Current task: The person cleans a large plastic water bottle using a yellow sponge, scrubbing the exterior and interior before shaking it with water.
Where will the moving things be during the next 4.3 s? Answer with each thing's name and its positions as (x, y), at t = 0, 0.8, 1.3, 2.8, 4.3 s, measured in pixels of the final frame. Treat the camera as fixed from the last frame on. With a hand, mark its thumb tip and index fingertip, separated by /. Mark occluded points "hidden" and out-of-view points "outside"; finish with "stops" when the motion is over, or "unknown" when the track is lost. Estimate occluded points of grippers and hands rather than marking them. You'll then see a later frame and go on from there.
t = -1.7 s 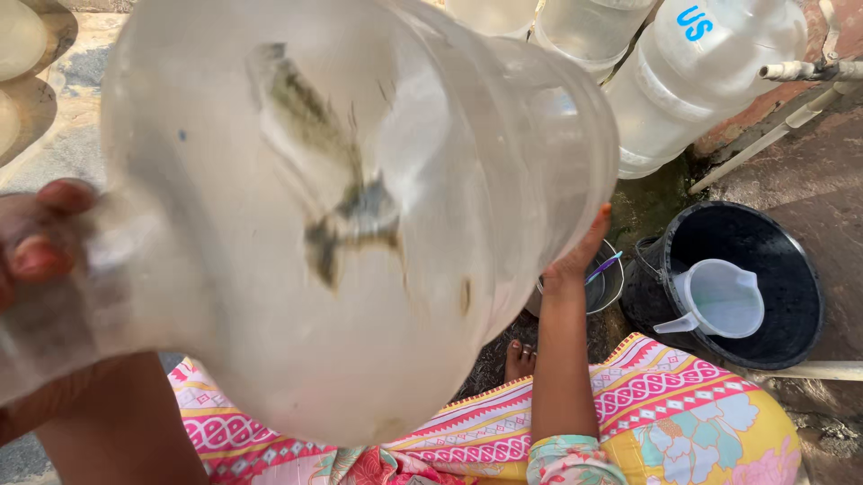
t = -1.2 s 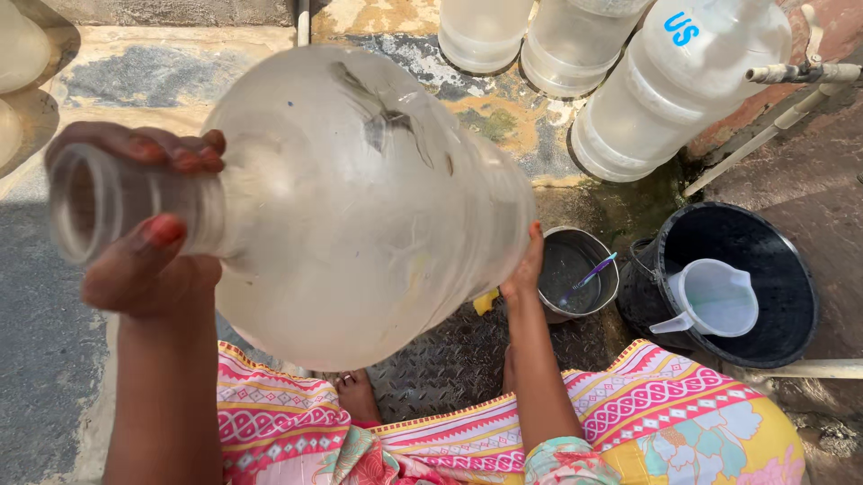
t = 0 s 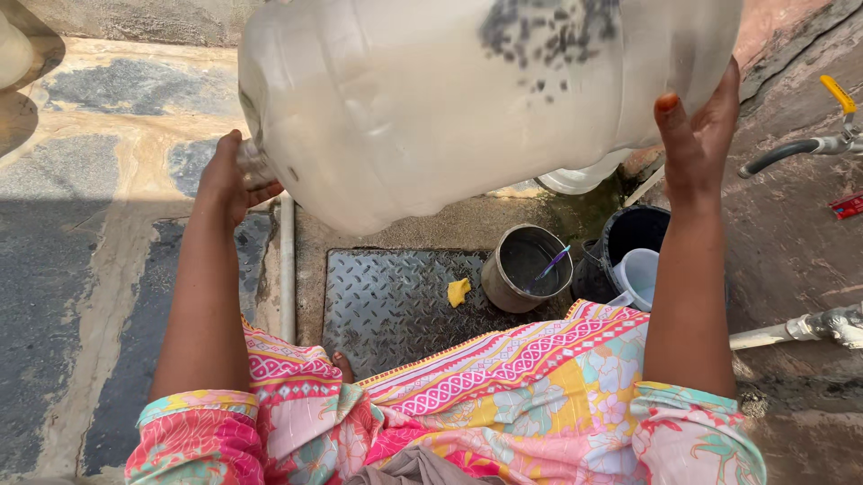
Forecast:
large clear plastic water bottle: (479, 94) (491, 93) (425, 207) (474, 124) (416, 198)
left hand: (235, 136)/(255, 147) (147, 88)/(166, 76) (258, 161)/(255, 191) (175, 103)/(198, 92) (223, 145)/(216, 178)
right hand: (664, 110)/(700, 45) (739, 115)/(708, 62) (540, 156)/(548, 162) (689, 130)/(672, 96) (544, 155)/(546, 165)

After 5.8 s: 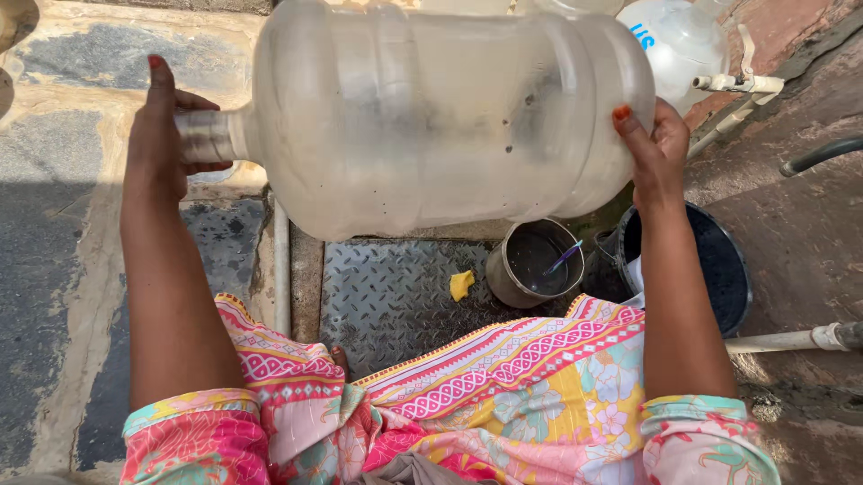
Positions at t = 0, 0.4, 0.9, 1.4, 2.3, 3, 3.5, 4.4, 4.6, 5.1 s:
large clear plastic water bottle: (442, 119) (477, 82) (435, 159) (469, 78) (457, 90) (416, 72) (432, 86) (454, 93) (428, 101) (411, 65)
left hand: (147, 67)/(206, 106) (144, 84)/(181, 81) (224, 127)/(232, 144) (126, 81)/(151, 77) (115, 89)/(156, 101) (131, 82)/(130, 79) (159, 92)/(171, 100) (132, 93)/(152, 104) (163, 98)/(184, 112) (107, 88)/(121, 75)
right hand: (621, 111)/(620, 99) (743, 103)/(723, 63) (594, 119)/(590, 127) (735, 105)/(690, 63) (726, 104)/(686, 57) (652, 94)/(634, 79) (700, 95)/(641, 66) (713, 102)/(663, 63) (663, 103)/(616, 84) (674, 103)/(652, 65)

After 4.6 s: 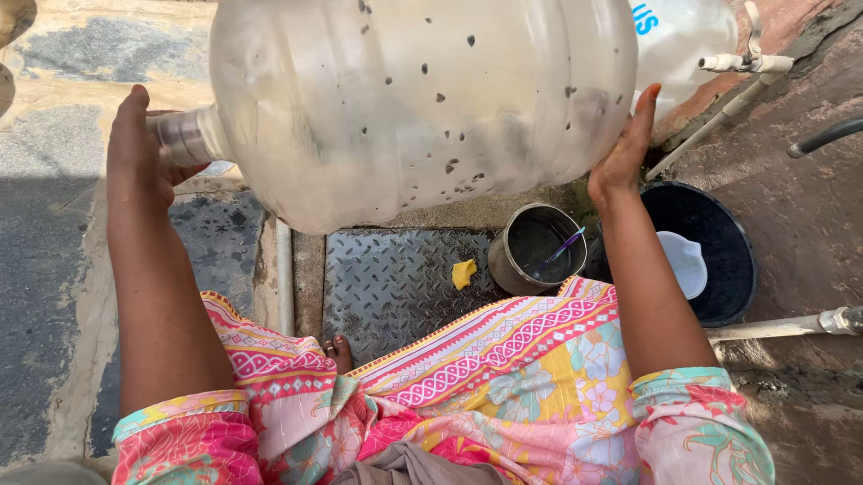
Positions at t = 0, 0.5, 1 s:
large clear plastic water bottle: (415, 97) (394, 61) (429, 82)
left hand: (142, 97)/(166, 111) (78, 87)/(95, 73) (150, 85)/(179, 99)
right hand: (655, 98)/(608, 78) (665, 98)/(644, 60) (696, 98)/(650, 63)

